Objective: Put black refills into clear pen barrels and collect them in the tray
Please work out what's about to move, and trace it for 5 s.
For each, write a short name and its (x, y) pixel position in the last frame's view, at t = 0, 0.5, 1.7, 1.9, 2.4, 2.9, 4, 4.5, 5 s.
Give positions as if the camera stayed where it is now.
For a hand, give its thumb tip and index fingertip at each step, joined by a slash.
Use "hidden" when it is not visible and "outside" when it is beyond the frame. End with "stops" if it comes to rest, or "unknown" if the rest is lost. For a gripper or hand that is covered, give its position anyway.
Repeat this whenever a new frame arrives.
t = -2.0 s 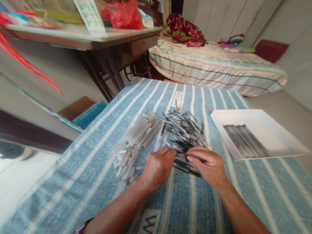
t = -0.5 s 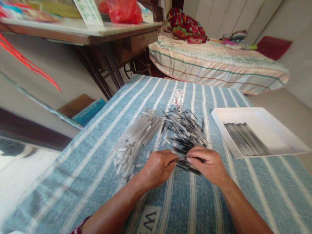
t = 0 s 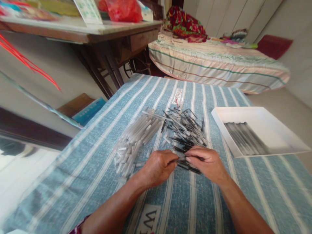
clear pen barrel: (180, 159) (182, 160) (182, 161) (182, 161) (181, 162) (182, 161) (184, 161) (185, 150) (187, 150)
left hand: (175, 163)/(176, 169) (175, 164)/(178, 168) (177, 165)/(179, 170) (177, 165)/(179, 169) (177, 165)/(178, 170) (177, 165)/(178, 169) (180, 165)/(182, 163) (149, 153)/(146, 157) (164, 153)/(163, 156)
right hand: (188, 158)/(184, 159) (186, 158)/(187, 165) (186, 159)/(193, 170) (186, 157)/(195, 170) (185, 159)/(193, 168) (184, 161)/(191, 167) (185, 162)/(185, 165) (196, 150)/(195, 153) (198, 149)/(197, 152)

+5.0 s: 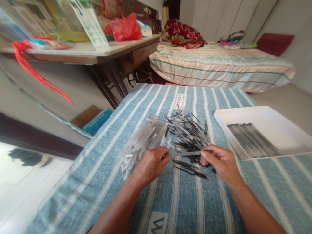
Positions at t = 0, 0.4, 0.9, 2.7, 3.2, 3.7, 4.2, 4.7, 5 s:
clear pen barrel: (191, 154) (187, 155) (185, 160) (261, 118) (257, 132) hidden hidden hidden hidden
left hand: (169, 158)/(168, 161) (171, 160)/(172, 162) (173, 154)/(172, 156) unknown
right hand: (202, 153)/(201, 156) (201, 154)/(201, 158) (192, 165)/(195, 172) (258, 125)/(261, 129) (256, 134)/(261, 135) (244, 135)/(246, 142) (206, 151)/(205, 156) (202, 155)/(202, 160) (201, 156)/(199, 158)

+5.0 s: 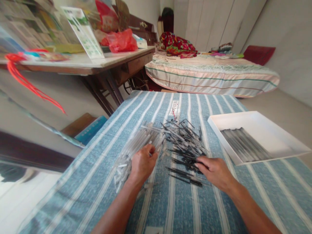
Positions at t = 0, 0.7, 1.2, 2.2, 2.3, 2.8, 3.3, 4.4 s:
clear pen barrel: (156, 147) (160, 145) (158, 155) (168, 160) (170, 160) (168, 159) (168, 161) (176, 167)
left hand: (157, 153)/(156, 154) (164, 152)/(165, 147) (161, 156)/(163, 153) (169, 164)/(172, 163) (170, 164)/(173, 164) (171, 163)/(172, 163) (172, 165)/(173, 167) (176, 172)/(177, 176)
right hand: (197, 164)/(196, 165) (192, 158)/(193, 161) (198, 156)/(196, 156) (200, 159)/(195, 159) (196, 161)/(190, 159) (189, 169)/(190, 174) (189, 167)/(188, 171) (190, 168)/(188, 167)

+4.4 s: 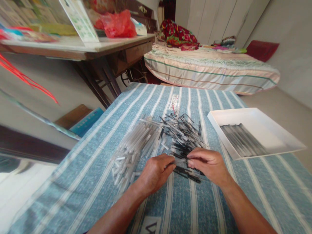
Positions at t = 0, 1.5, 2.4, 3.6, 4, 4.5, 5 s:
clear pen barrel: (175, 161) (180, 163) stops
black pen refill: (186, 158) (192, 161) (194, 162) hidden hidden hidden hidden
right hand: (189, 162)/(186, 161) (188, 164)/(185, 165) (188, 163)/(186, 166) (188, 164)/(191, 171) (187, 165)/(190, 169) (188, 162)/(194, 171) (187, 163)/(194, 172)

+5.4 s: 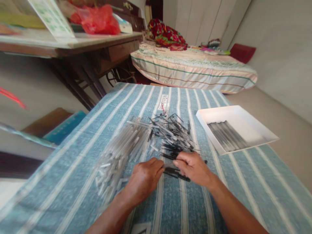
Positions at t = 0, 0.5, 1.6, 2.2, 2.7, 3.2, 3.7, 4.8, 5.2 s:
clear pen barrel: (169, 165) (168, 161) (232, 127) (231, 130) (221, 127) (198, 147) (201, 151) (198, 164) (200, 162)
left hand: (163, 168)/(163, 172) (162, 164)/(161, 167) (158, 154)/(155, 152) (156, 152)/(153, 152) (160, 160)/(160, 163) (152, 152)/(158, 148) (155, 149)/(158, 149) (172, 148)/(168, 150) (174, 150)/(172, 148)
right hand: (175, 162)/(180, 170) (170, 154)/(175, 165) (236, 133)/(235, 138) (233, 137)/(233, 140) (220, 138)/(222, 143) (190, 158)/(191, 156) (189, 160)/(190, 158) (190, 164)/(185, 163) (191, 161)/(187, 160)

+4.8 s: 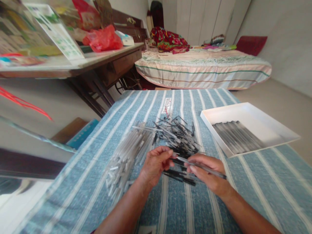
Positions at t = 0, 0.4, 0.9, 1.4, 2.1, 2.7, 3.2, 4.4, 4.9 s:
clear pen barrel: (201, 168) (203, 165) (202, 165) (201, 166) (246, 119) (244, 130) hidden hidden hidden
clear pen cap: (173, 155) (175, 156) (179, 160) (182, 161) hidden hidden hidden hidden hidden
clear pen barrel: hidden hidden hidden hidden hidden hidden hidden (158, 144) (164, 149)
black pen refill: hidden hidden hidden hidden hidden hidden hidden (178, 174) (189, 158)
left hand: (174, 151)/(171, 153) (176, 153)/(175, 151) (180, 155)/(176, 160) (180, 156)/(178, 161) (169, 148)/(168, 148) (147, 146)/(147, 148) (147, 151)/(145, 152) (156, 150)/(158, 146) (161, 153)/(164, 152)
right hand: (192, 168)/(188, 166) (193, 164)/(190, 163) (191, 163)/(188, 164) (189, 164)/(187, 165) (237, 128)/(241, 135) (240, 137)/(245, 142) (209, 146)/(211, 152) (180, 183)/(181, 187) (192, 161)/(191, 165)

